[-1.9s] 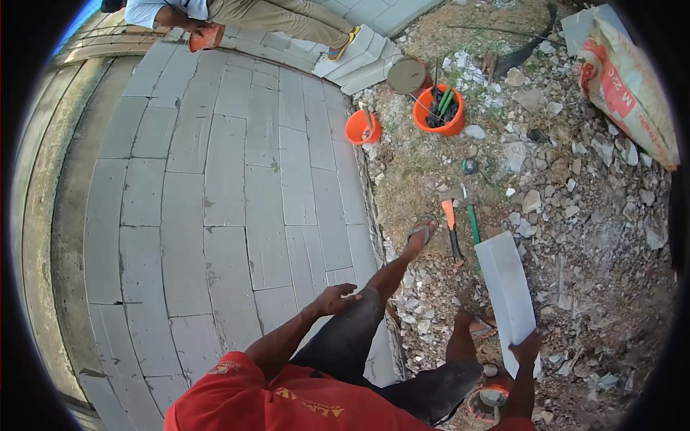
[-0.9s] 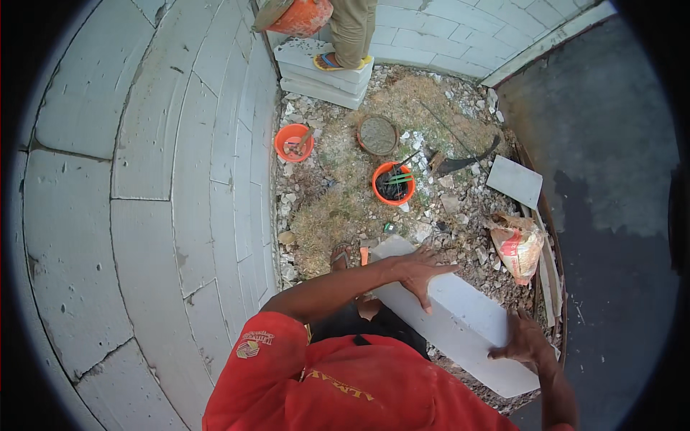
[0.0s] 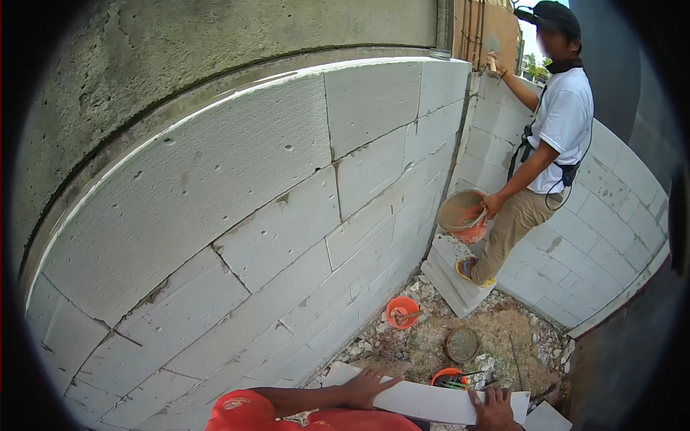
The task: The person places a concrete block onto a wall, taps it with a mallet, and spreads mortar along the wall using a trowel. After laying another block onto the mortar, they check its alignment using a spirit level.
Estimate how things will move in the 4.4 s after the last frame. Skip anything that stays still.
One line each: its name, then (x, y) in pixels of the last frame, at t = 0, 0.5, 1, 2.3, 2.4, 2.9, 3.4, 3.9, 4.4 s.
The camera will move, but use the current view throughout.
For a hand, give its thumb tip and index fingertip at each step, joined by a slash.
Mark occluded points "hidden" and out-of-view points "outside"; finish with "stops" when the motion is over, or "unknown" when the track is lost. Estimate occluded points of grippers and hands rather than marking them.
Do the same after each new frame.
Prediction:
light gray concrete block: (426, 401) (413, 307) (152, 27) (44, 185) (43, 185) (35, 186) (48, 170) (42, 177) (36, 182)
left hand: (383, 407)/(405, 371) (377, 367)/(440, 311) unknown
right hand: (469, 425)/(475, 389) (527, 293)/(551, 257) outside (51, 109)/(59, 83) (51, 109)/(60, 83) unknown

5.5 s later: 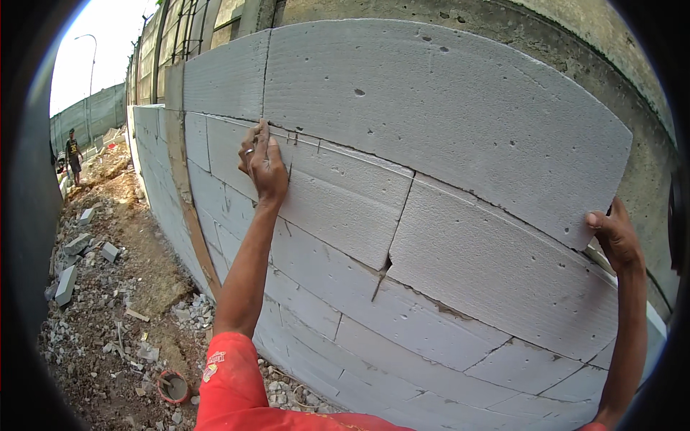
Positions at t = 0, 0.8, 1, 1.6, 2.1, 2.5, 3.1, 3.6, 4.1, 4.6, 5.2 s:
light gray concrete block: (455, 110) (436, 99) (420, 93) (428, 95) (467, 110) stops
left hand: (271, 139)/(262, 119) (295, 134)/(277, 115) (285, 138)/(265, 118) (291, 142)/(269, 121) (267, 143)/(253, 127) (260, 217)/(252, 201) outside outside (352, 421)/(384, 412) outside/(334, 418) (366, 423)/(367, 410)
right hand: (588, 216)/(588, 184) (584, 247)/(580, 203) (577, 238)/(571, 197) (584, 234)/(581, 228) (624, 222)/(629, 169) unknown

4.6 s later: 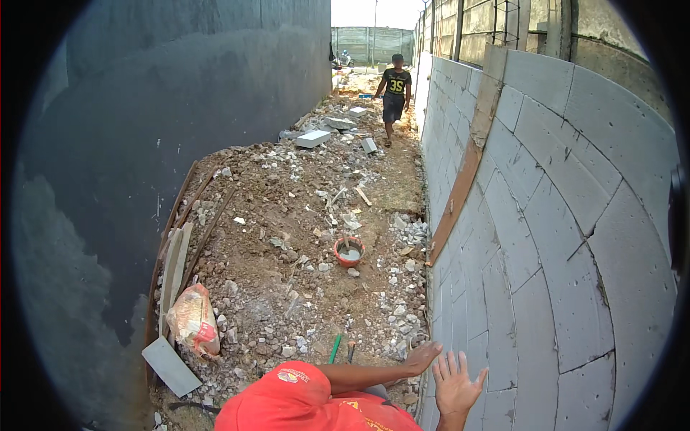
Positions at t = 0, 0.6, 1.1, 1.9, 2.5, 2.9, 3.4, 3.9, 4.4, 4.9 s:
blue spirit level: (367, 96) (367, 96) (367, 96) (367, 96) (367, 96) (367, 96) (367, 96) (403, 152) (411, 162) (431, 171)
left hand: (444, 361)/(449, 346) (471, 358)/(474, 360) (452, 344)/(463, 362) (371, 384)/(366, 389) (385, 359)/(380, 362) (384, 340)/(381, 350) (359, 321)/(363, 330) (369, 267)/(369, 279) (389, 208)/(391, 217) (388, 208)/(389, 218)
right hand: (484, 365)/(458, 347) (494, 353)/(483, 349) (460, 354)/(469, 343) (414, 430)/outside (433, 373)/(424, 382) (432, 317)/(432, 325) (391, 176)/(395, 186) (379, 189)/(381, 191) (408, 191)/(406, 196) (426, 185)/(427, 189)

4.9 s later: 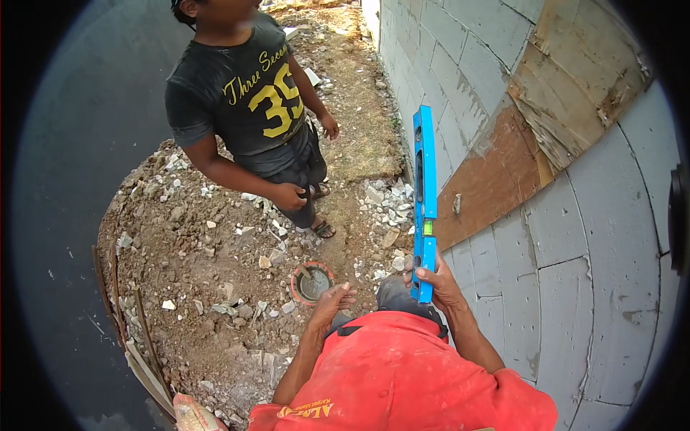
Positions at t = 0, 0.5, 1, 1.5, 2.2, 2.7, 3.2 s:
blue spirit level: (425, 210) (389, 120) (366, 70) (344, 19) outside outside hidden
left hand: (345, 281)/(351, 284) (363, 183)/(360, 183) (359, 110)/(355, 113) (351, 57)/(346, 57) outside (384, 33)/(387, 39) (387, 17)/(399, 27)
right hand: (418, 269)/(418, 244) (387, 198)/(391, 184) (389, 152)/(389, 162) (367, 79)/(371, 88) outside outside outside

